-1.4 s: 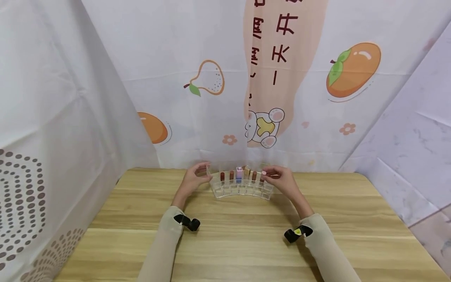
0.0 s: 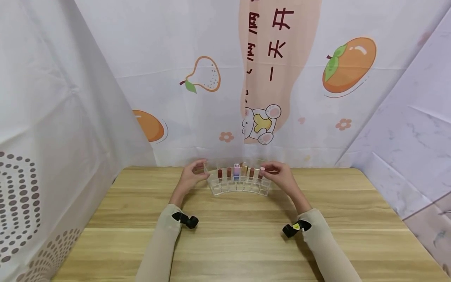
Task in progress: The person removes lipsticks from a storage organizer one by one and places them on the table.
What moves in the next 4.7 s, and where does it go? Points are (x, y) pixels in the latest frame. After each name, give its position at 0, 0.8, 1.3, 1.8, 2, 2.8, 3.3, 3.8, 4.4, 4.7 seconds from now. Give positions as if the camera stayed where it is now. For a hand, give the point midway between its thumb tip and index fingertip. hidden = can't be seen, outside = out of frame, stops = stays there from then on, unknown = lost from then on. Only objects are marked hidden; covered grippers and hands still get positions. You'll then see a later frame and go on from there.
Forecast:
lipstick with pink cap: (261, 173) (262, 172) (262, 171) (261, 170) (259, 169) (246, 177) (240, 181) (235, 185) (230, 191) (229, 193)
right hand: (261, 170) (262, 169) (261, 168) (260, 167) (259, 167) (245, 175) (239, 179) (234, 183) (229, 188) (227, 191)

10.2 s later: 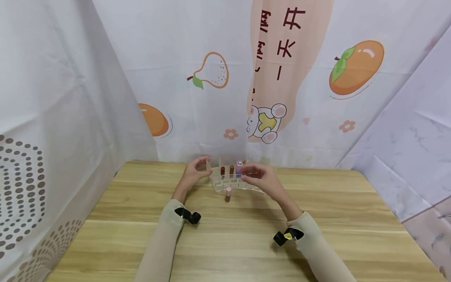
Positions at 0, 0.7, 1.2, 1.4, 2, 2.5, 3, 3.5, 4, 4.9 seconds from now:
right hand: (239, 175) (254, 163) (256, 166) (254, 167) (254, 170) (254, 170) (253, 170) (253, 171) (254, 170) (256, 167)

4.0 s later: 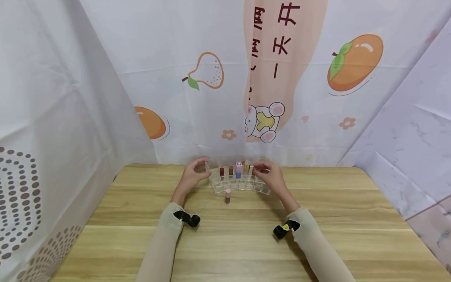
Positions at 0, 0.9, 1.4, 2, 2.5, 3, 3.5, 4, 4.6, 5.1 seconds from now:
reddish-brown lipstick with clear cap: (254, 171) (255, 170) (255, 169) (255, 168) (252, 169) (250, 172) (246, 176) (242, 180) (239, 184) (238, 188)
right hand: (253, 170) (256, 167) (256, 166) (256, 165) (254, 166) (251, 169) (247, 173) (243, 177) (239, 183) (236, 186)

